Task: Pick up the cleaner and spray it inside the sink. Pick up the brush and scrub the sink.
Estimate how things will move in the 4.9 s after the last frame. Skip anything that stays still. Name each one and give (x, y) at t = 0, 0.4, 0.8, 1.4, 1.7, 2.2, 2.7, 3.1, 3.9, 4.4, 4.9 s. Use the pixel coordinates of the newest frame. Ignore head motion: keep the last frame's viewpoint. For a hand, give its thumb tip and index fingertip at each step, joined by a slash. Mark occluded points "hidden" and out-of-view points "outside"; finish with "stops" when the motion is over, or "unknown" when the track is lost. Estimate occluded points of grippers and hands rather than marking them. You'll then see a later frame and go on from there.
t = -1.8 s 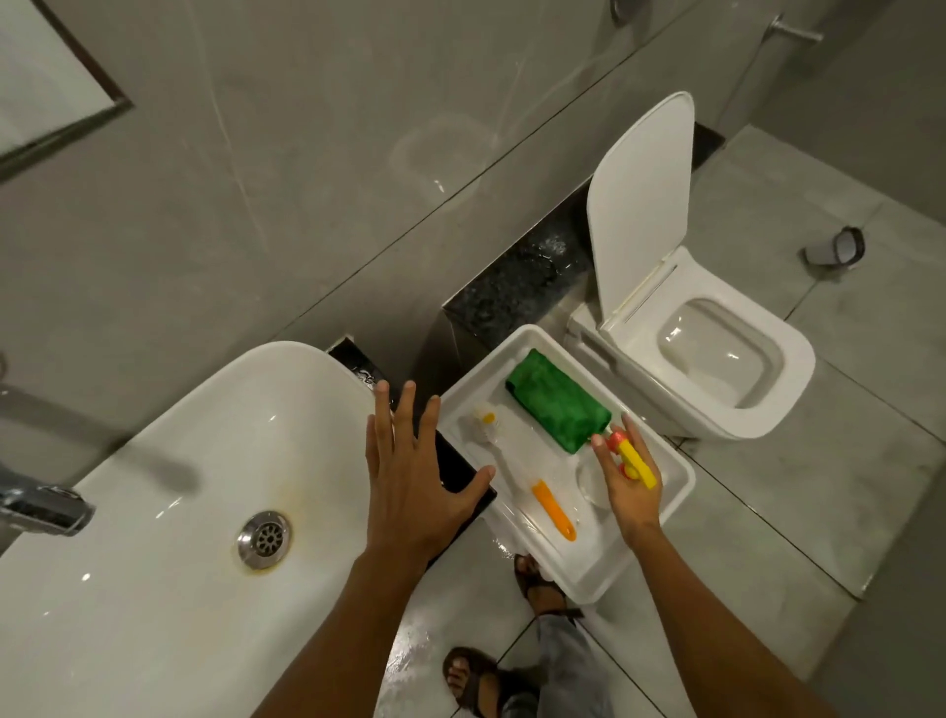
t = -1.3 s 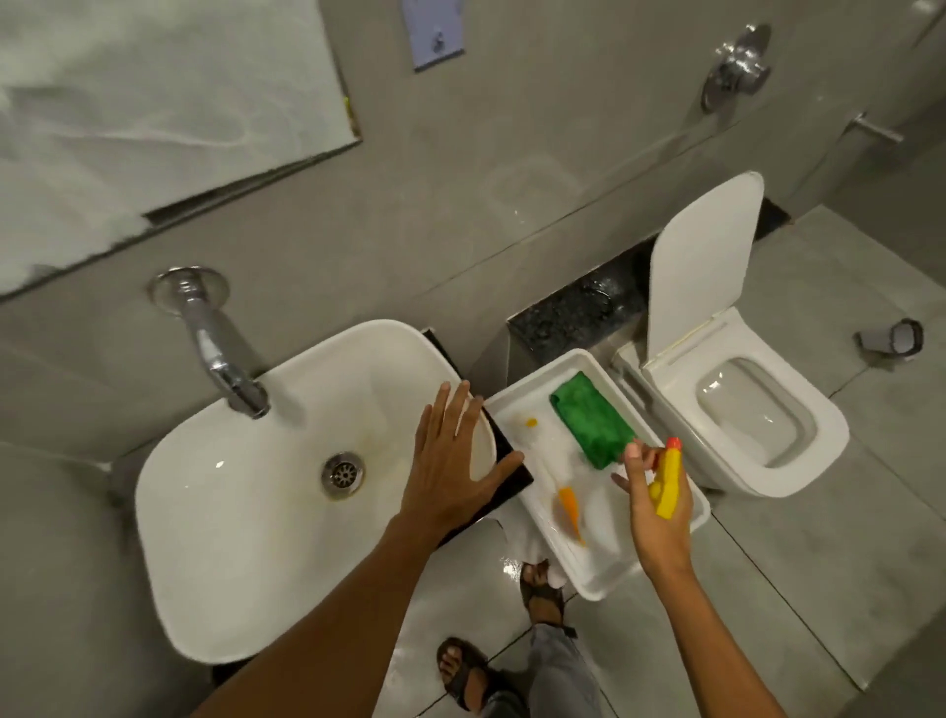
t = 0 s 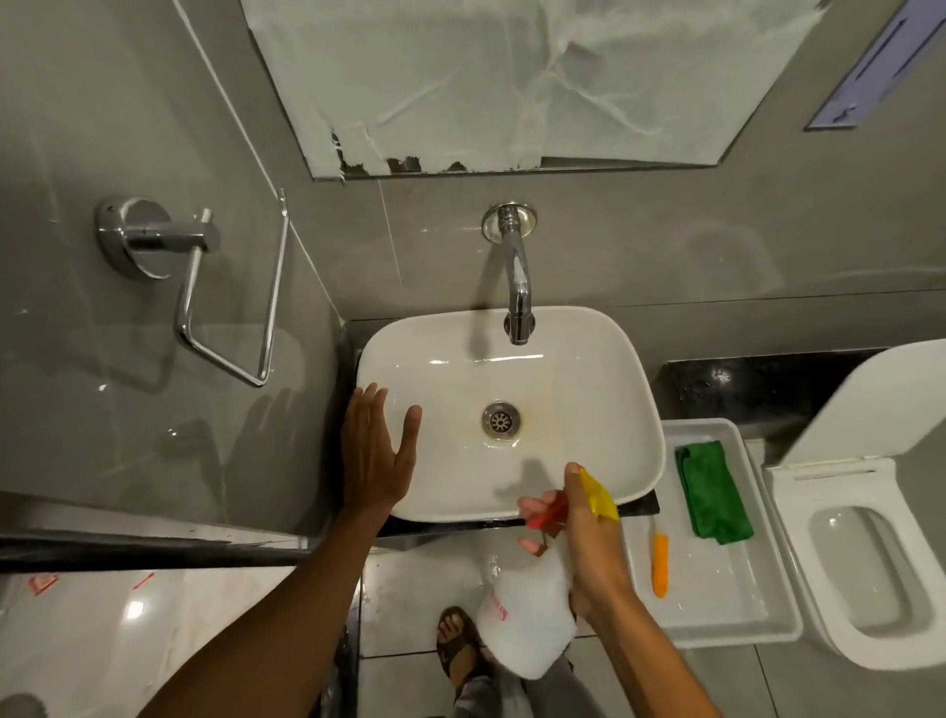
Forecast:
white spray bottle with yellow and red trigger: (540, 592) (574, 650) (502, 648) (557, 545) (588, 622) (549, 631) (720, 595) (759, 560) (757, 581) stops
scrub brush with orange handle: (659, 539) (659, 539) (659, 539) (659, 539) (659, 539) (659, 539) (659, 539) (659, 539) (659, 539) (655, 515) (710, 472)
left hand: (415, 410)/(387, 390) (413, 413)/(388, 394) (411, 413)/(383, 392) (411, 412)/(383, 394) (413, 416)/(387, 398) (446, 425)/(418, 400) (665, 446)/(626, 398) (702, 473)/(672, 409) (702, 472)/(675, 410) (703, 471)/(675, 410) (635, 449)/(602, 403)
right hand: (568, 469)/(547, 497) (571, 511)/(565, 548) (483, 500)/(475, 534) (569, 428)/(557, 453) (589, 488)/(575, 513) (552, 506)/(539, 532) (734, 512)/(740, 499) (764, 514)/(768, 511) (739, 586)/(756, 610) (662, 539)/(674, 530) (725, 493)/(717, 496)

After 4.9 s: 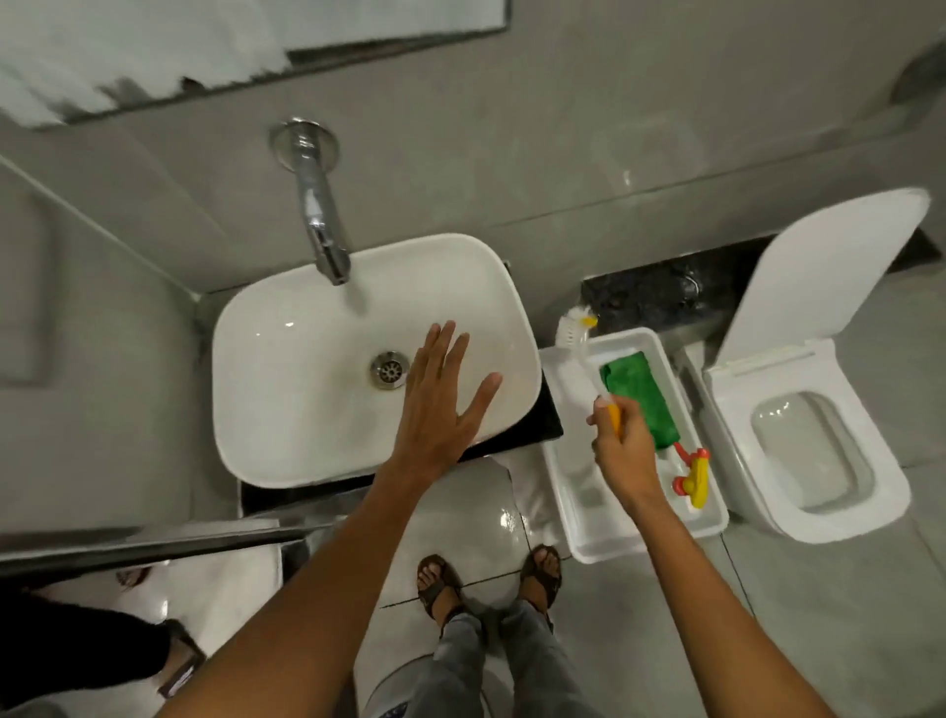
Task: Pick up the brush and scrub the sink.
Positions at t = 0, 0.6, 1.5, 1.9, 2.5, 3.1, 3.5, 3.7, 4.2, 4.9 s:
scrub brush with orange handle: (597, 383) (377, 445) (421, 372) (318, 404) (419, 435) (450, 359) (314, 464) (339, 364) (380, 465) (390, 418)
left hand: (492, 374)/(460, 332) (238, 378)/(228, 373) (234, 381)/(238, 381) (241, 383)/(247, 384) (231, 381)/(238, 383) (229, 382)/(235, 384) (228, 384)/(234, 383) (227, 382)/(239, 387) (225, 383)/(237, 386) (322, 316)/(299, 350)
right hand: (602, 402)/(601, 406) (373, 452)/(390, 464) (413, 384)/(435, 385) (303, 417)/(333, 414) (417, 458)/(429, 470) (454, 379)/(463, 392) (308, 485)/(320, 490) (337, 386)/(336, 400) (381, 493)/(386, 497) (366, 434)/(392, 448)

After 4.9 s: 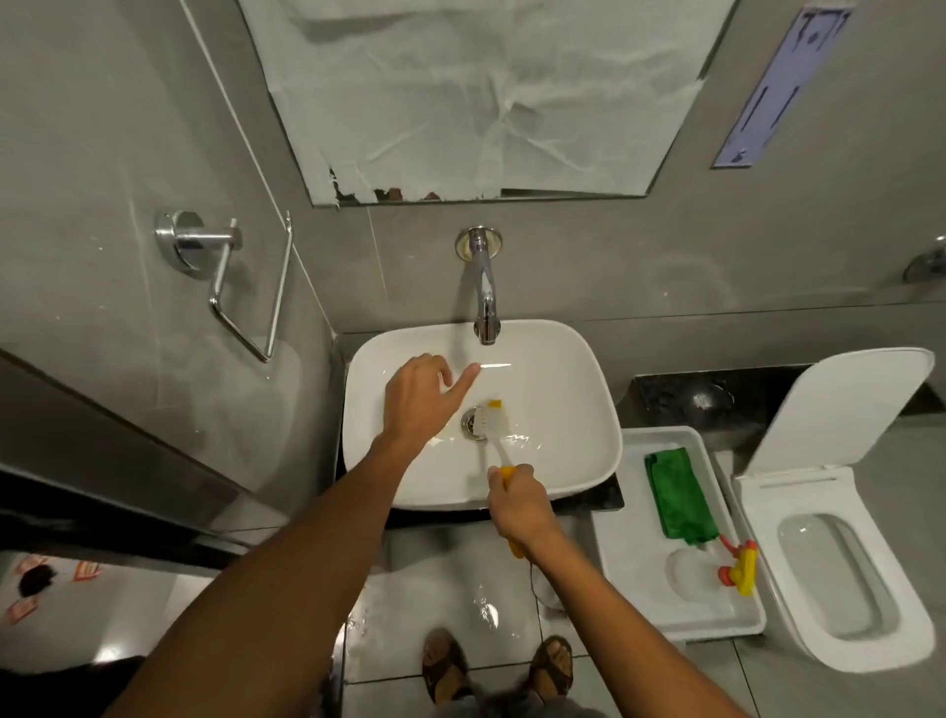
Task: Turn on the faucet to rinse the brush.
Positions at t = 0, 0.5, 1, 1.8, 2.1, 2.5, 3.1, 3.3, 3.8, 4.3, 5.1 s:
scrub brush with orange handle: (503, 459) (513, 443) (518, 443) (508, 442) (505, 443) (509, 445) (511, 442) (517, 439) (514, 436) (521, 432) (677, 490)
left hand: (474, 367)/(445, 390) (503, 324)/(485, 329) (494, 338)/(474, 341) (494, 331)/(483, 323) (493, 331)/(486, 328) (493, 329)/(488, 326) (494, 330)/(489, 329) (495, 330)/(488, 329) (500, 327)/(469, 331) (505, 333)/(464, 339) (651, 432)/(604, 385)
right hand: (495, 466)/(506, 484) (507, 457)/(517, 469) (509, 453)/(520, 462) (499, 451)/(507, 461) (509, 443)/(496, 465) (515, 454)/(512, 467) (518, 447)/(506, 454) (525, 440)/(504, 457) (514, 443)/(515, 454) (522, 436)/(517, 454) (689, 504)/(674, 512)

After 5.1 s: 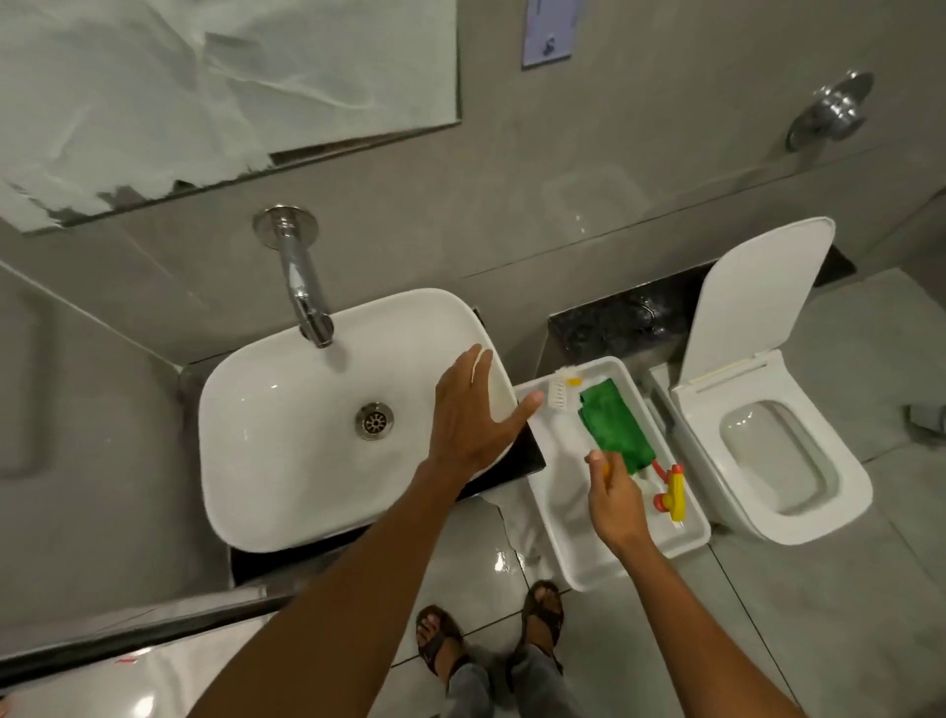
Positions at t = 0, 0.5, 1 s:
scrub brush with orange handle: (585, 441) (569, 460) (563, 458)
left hand: (534, 395)/(483, 351) (553, 404)/(503, 353) (551, 406)/(505, 355)
right hand: (597, 454)/(587, 464) (574, 466)/(569, 480) (568, 471)/(576, 463)

